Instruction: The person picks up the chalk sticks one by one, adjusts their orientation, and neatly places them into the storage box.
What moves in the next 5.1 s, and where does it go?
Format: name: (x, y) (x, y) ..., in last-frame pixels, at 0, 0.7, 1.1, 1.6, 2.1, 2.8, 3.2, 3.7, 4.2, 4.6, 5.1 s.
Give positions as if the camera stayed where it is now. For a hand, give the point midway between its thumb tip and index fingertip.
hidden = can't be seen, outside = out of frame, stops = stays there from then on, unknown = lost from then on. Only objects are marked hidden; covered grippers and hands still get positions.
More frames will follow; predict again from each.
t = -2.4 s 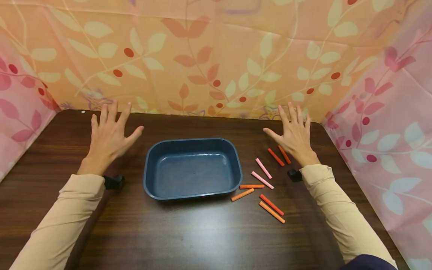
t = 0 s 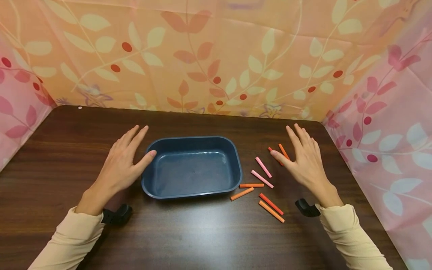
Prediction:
red chalk stick: (271, 204) (271, 204) (271, 204) (271, 204) (271, 204) (271, 204) (270, 203) (270, 197) (269, 188) (265, 181) (253, 172)
left hand: (150, 139) (158, 147) stops
right hand: (279, 139) (278, 153) (275, 162) (269, 175) (266, 187) (263, 199) (266, 202) (267, 199) (266, 187) (262, 178) (250, 169)

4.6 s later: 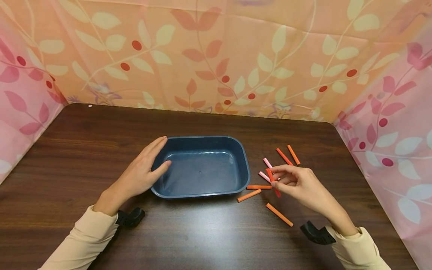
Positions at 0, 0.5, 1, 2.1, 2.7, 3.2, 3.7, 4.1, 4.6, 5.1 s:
red chalk stick: (273, 183) (262, 173) (252, 167) (232, 159) (219, 157) (210, 159) (204, 157) (197, 161) (186, 168) (178, 170)
right hand: (271, 180) (258, 170) (248, 163) (229, 154) (215, 152) (206, 154) (199, 153) (193, 156) (183, 162) (175, 164)

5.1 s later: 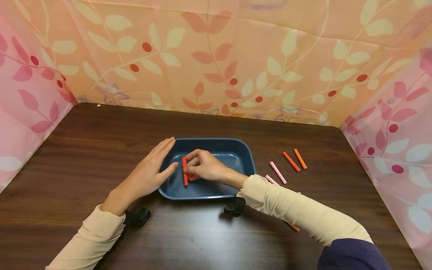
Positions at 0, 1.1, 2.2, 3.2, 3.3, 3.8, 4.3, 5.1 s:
red chalk stick: (185, 171) (172, 178) stops
right hand: (182, 165) (178, 167) (200, 164) (245, 152) (252, 150) (267, 151) (275, 155) (287, 158)

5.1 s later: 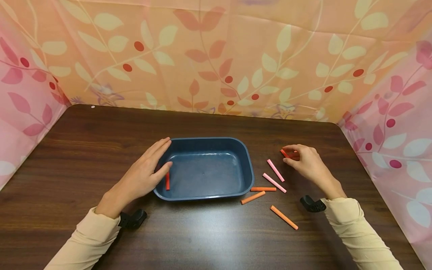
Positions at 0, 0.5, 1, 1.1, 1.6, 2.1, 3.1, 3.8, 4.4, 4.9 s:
red chalk stick: (288, 157) (288, 157) (287, 159) (286, 159) (282, 157) (276, 158) (261, 154) (244, 153) (232, 152) (222, 150)
right hand: (284, 155) (285, 158) (284, 159) (284, 159) (279, 156) (273, 156) (257, 152) (240, 149) (228, 148) (217, 147)

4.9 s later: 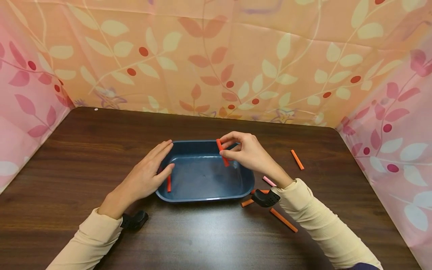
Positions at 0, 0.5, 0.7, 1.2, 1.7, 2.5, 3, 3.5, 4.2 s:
red chalk stick: (223, 152) (211, 155) (207, 157) (196, 164) (188, 171) (172, 179) stops
right hand: (218, 149) (207, 151) (203, 153) (192, 158) (184, 166) (179, 170) (185, 165) (201, 162) (225, 167)

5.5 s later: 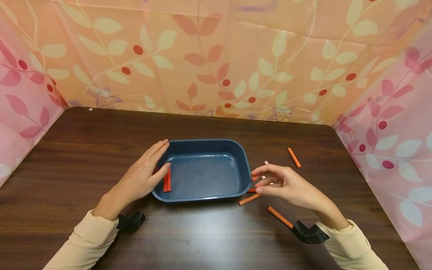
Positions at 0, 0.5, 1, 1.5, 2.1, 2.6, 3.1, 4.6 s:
orange chalk stick: (281, 218) (281, 218) (281, 218) (282, 218) (281, 215) (274, 206) (265, 194) (234, 161)
right hand: (254, 185) (265, 198) (269, 210) (272, 217) (270, 217) (265, 207) (258, 192) (229, 155)

